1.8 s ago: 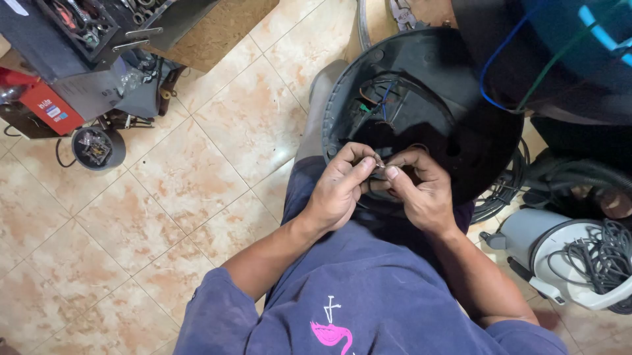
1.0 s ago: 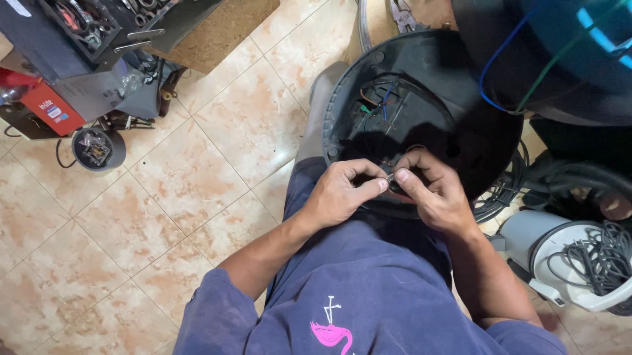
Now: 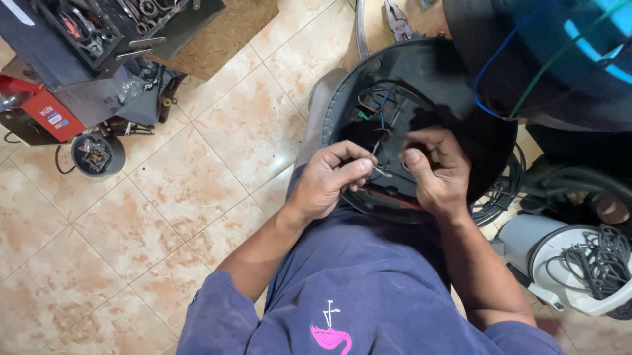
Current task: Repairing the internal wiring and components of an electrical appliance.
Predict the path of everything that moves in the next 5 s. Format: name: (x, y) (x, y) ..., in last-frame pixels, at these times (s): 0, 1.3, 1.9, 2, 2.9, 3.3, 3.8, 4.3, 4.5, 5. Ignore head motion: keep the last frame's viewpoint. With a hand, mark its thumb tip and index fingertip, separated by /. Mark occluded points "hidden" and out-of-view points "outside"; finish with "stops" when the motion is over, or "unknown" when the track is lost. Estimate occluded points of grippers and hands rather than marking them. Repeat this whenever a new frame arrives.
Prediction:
short blue wire: (382, 108) (392, 136) (388, 137) (387, 138) (385, 144) (387, 145) (385, 145) (393, 144) (387, 141) (386, 139)
black wire with metal terminal: (378, 170) (399, 158) (397, 161) (396, 160) (392, 173) (392, 174) (381, 169) (391, 171) (383, 165) (383, 162)
left hand: (370, 165)/(371, 159) (393, 162)/(393, 151) (392, 165)/(393, 163) (389, 165)/(392, 163) (387, 168)/(389, 172) (391, 173)/(391, 169) (389, 173)/(389, 172) (392, 167)/(388, 164) (390, 169)/(386, 162) (386, 166)/(383, 160)
right hand: (409, 152)/(407, 138) (415, 160)/(410, 158) (408, 168)/(409, 159) (406, 169)/(418, 152) (401, 169)/(398, 164) (403, 166)/(404, 168) (404, 164)/(403, 169) (402, 169)/(404, 170) (413, 156)/(406, 168) (388, 178)/(390, 174)

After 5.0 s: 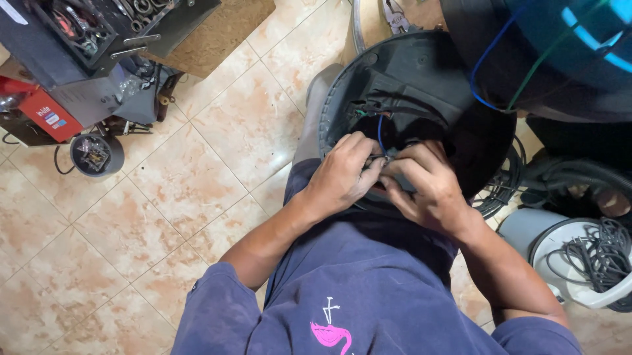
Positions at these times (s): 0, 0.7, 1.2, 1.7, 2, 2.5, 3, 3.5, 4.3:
right hand: (383, 174)/(385, 170) (402, 155)/(399, 155) (398, 159)/(398, 160) (396, 166)/(403, 146) (397, 155)/(393, 154) (397, 161)/(400, 163) (392, 160)/(393, 154) (393, 172)/(397, 150) (393, 166)/(392, 156)

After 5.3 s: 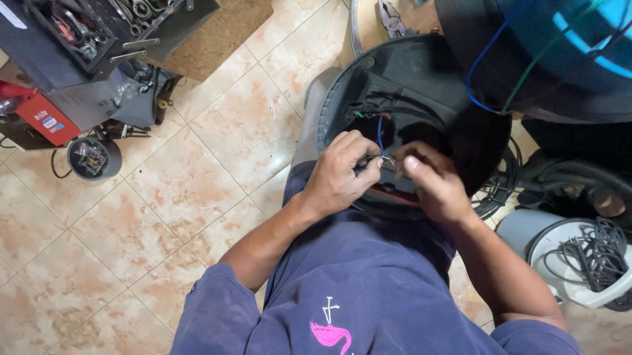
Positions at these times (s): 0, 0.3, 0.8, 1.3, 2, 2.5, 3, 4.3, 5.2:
black wire with metal terminal: (373, 160) (371, 164) (372, 163) (370, 162) (370, 163) (385, 166) (363, 165) (376, 202) (366, 195)
left hand: (381, 160)/(378, 157) (382, 164)/(378, 162) (381, 165)/(379, 162) (380, 161)/(378, 160) (380, 164)/(380, 162) (389, 165)/(386, 164) (384, 168)/(385, 168) (393, 161)/(401, 143) (392, 145)/(392, 148)
right hand: (409, 163)/(393, 158) (388, 165)/(389, 160) (395, 169)/(406, 153) (405, 163)/(397, 161) (397, 166)/(404, 149) (399, 166)/(400, 174) (401, 160)/(401, 160) (404, 157)/(414, 140) (406, 171)/(416, 145)

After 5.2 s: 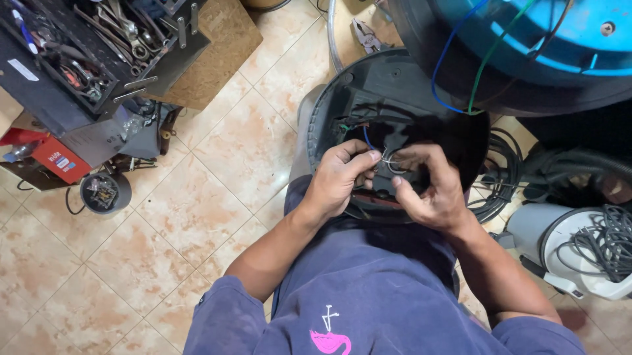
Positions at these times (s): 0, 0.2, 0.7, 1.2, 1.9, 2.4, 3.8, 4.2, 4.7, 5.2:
black wire with metal terminal: (357, 204) (356, 207) (384, 168) (360, 223) (359, 217) stops
right hand: (392, 178)/(398, 152) (393, 160)/(388, 157) (396, 160)/(400, 165) (396, 160)/(387, 160) (384, 178)/(403, 147) (408, 154)/(386, 159) (409, 149)/(387, 175) (388, 167)/(387, 168) (389, 168)/(391, 158) (375, 183)/(397, 153)

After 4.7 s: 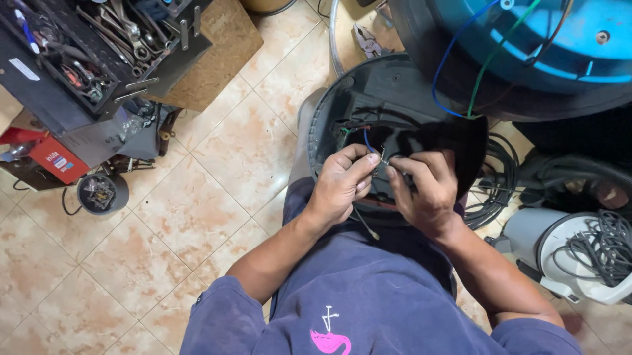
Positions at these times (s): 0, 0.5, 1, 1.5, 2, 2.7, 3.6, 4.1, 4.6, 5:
black wire with metal terminal: (360, 218) (358, 217) (358, 219) (360, 217) (357, 223) (349, 223) (356, 217) (359, 211) (359, 219) (362, 217)
right hand: (389, 167)/(391, 158) (375, 182)/(398, 153) (408, 159)/(388, 162) (393, 167)/(384, 172) (383, 171)/(389, 158) (385, 167)/(384, 162) (377, 180)/(397, 150) (385, 162)/(383, 168) (384, 166)/(386, 157) (392, 165)/(388, 173)

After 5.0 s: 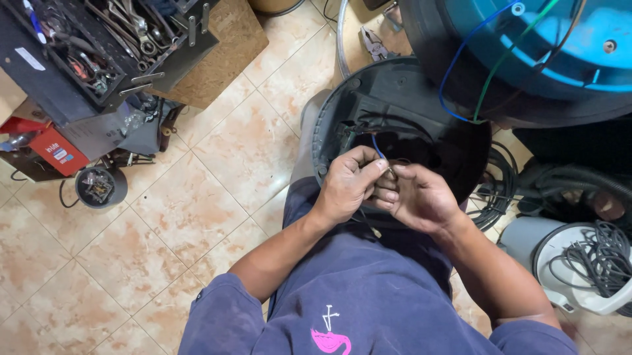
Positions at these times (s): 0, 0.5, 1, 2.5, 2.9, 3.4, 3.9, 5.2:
metal combination pliers: (375, 47) (375, 47) (375, 47) (375, 47) (375, 47) hidden hidden (425, 167)
short blue wire: (376, 146) (372, 143) (371, 142) (375, 142) (363, 142) (361, 139) (363, 138) (367, 143)
black wire with metal terminal: (365, 217) (361, 220) (360, 218) (362, 218) (350, 220) (339, 212) (352, 188) (359, 195)
left hand: (385, 162)/(386, 166) (378, 159)/(380, 161) (377, 157)/(378, 159) (381, 160)/(381, 164) (359, 159)/(365, 160) (346, 159)/(354, 151) (350, 159)/(351, 153) (359, 166)/(356, 153)
right hand: (397, 166)/(393, 174) (388, 168)/(388, 160) (397, 174)/(395, 158) (397, 164)/(391, 171) (375, 133)/(370, 119) (363, 51)/(361, 42) (352, 22)/(352, 17) (434, 195)/(457, 182)

